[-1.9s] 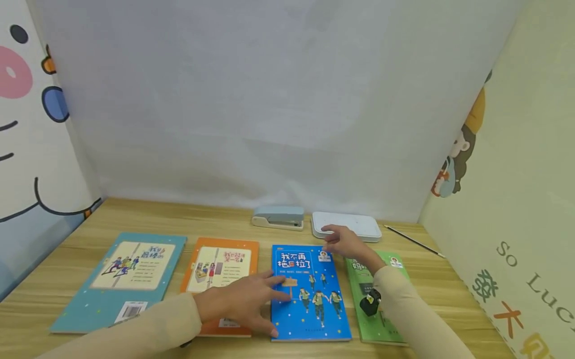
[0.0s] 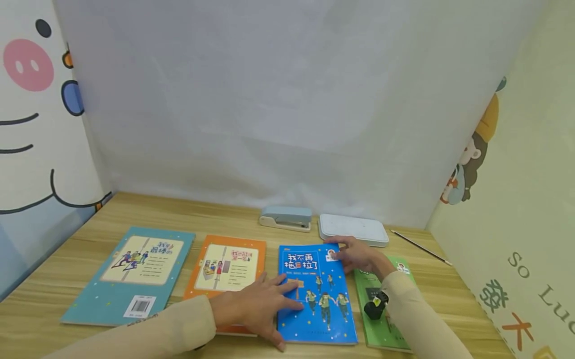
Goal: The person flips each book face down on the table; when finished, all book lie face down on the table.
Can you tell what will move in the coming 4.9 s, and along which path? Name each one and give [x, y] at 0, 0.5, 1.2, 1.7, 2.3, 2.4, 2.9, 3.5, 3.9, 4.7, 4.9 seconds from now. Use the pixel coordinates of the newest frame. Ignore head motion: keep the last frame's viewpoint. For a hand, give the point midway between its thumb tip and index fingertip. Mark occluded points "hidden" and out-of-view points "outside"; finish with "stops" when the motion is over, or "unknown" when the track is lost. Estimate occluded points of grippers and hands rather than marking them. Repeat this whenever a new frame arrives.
bright blue book: [314, 292] [315, 292] [317, 282] [319, 272] [316, 257] [315, 255] [312, 253] [317, 250] [314, 250] [305, 253] [304, 251]
right hand: [322, 244] [323, 243] [328, 234] [334, 224] [339, 216] [340, 215] [339, 215] [341, 218] [338, 217] [335, 210] [335, 206]

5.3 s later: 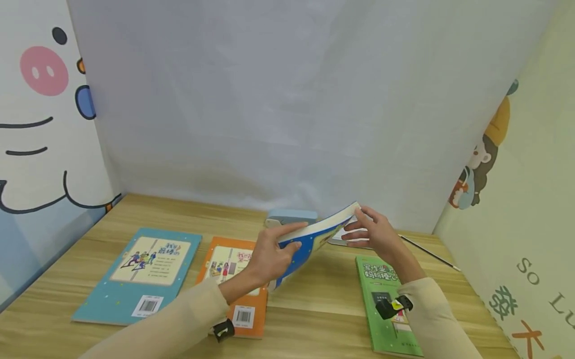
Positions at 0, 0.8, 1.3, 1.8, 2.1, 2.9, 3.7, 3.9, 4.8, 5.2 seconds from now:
bright blue book: [310, 246] [312, 240] [312, 238] [309, 239] [310, 239] [310, 242] [304, 254] [304, 255] [304, 256] [305, 252]
left hand: [301, 231] [290, 222] [283, 218] [282, 216] [282, 215] [284, 220] [291, 229] [289, 233] [282, 233] [282, 231]
right hand: [344, 208] [346, 215] [338, 219] [333, 224] [335, 225] [337, 227] [335, 233] stops

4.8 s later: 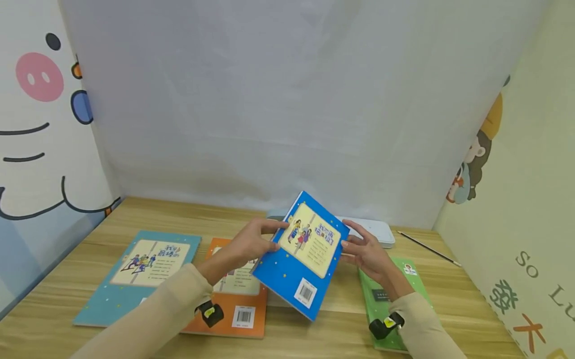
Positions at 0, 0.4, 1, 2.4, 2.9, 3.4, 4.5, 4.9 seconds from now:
bright blue book: [303, 255] [305, 251] [309, 260] [313, 292] stops
left hand: [281, 232] [281, 230] [287, 240] [289, 286] [289, 287] [291, 282] [365, 304] [381, 320]
right hand: [336, 228] [334, 230] [337, 236] [329, 259] [330, 259] [340, 255] [394, 252] [397, 255]

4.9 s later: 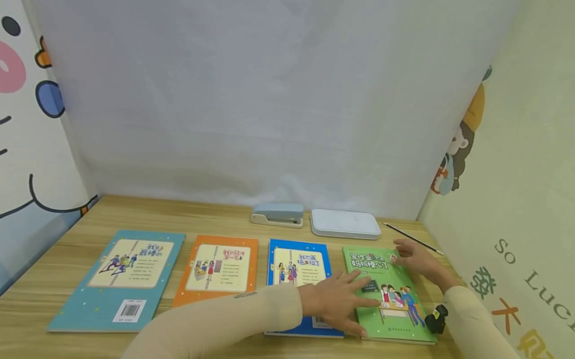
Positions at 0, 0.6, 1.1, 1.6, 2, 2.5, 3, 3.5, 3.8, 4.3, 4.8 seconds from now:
green book: [385, 292] [385, 292] [385, 292] [385, 292] [386, 291] [388, 291] [389, 285] [390, 273] [389, 268] [387, 262] [380, 258]
right hand: [383, 246] [382, 246] [382, 241] [384, 240] [386, 241] [385, 246] [388, 238] [398, 224] [397, 219] [405, 212] [401, 213]

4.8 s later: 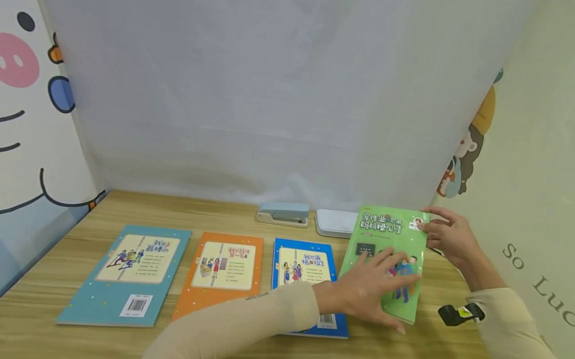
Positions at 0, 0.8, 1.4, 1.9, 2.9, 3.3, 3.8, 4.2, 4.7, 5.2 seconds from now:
green book: [386, 259] [380, 251] [386, 244] [387, 245] [378, 252] [378, 246] [378, 241] stops
left hand: [401, 294] [400, 282] [392, 259] [384, 253] [370, 240] [364, 233] [360, 226] [358, 225] [355, 222] [353, 219]
right hand: [407, 215] [406, 211] [410, 207] [406, 208] [399, 201] [405, 195] [404, 210] [399, 215] [390, 219] [387, 226]

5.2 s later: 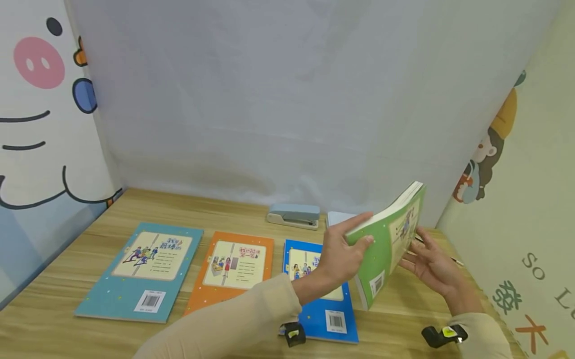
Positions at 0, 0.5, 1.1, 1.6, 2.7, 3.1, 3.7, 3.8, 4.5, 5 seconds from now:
green book: [390, 242] [388, 246] [388, 251] [379, 261] [379, 264] [384, 261] [391, 269] [392, 271] [400, 285] [401, 292]
left hand: [365, 221] [366, 222] [367, 228] [367, 233] [350, 241] [352, 238] [359, 250] [359, 254] [363, 274] [364, 283]
right hand: [399, 229] [397, 234] [402, 238] [401, 238] [403, 234] [412, 236] [407, 244] [407, 245] [407, 253] [405, 262]

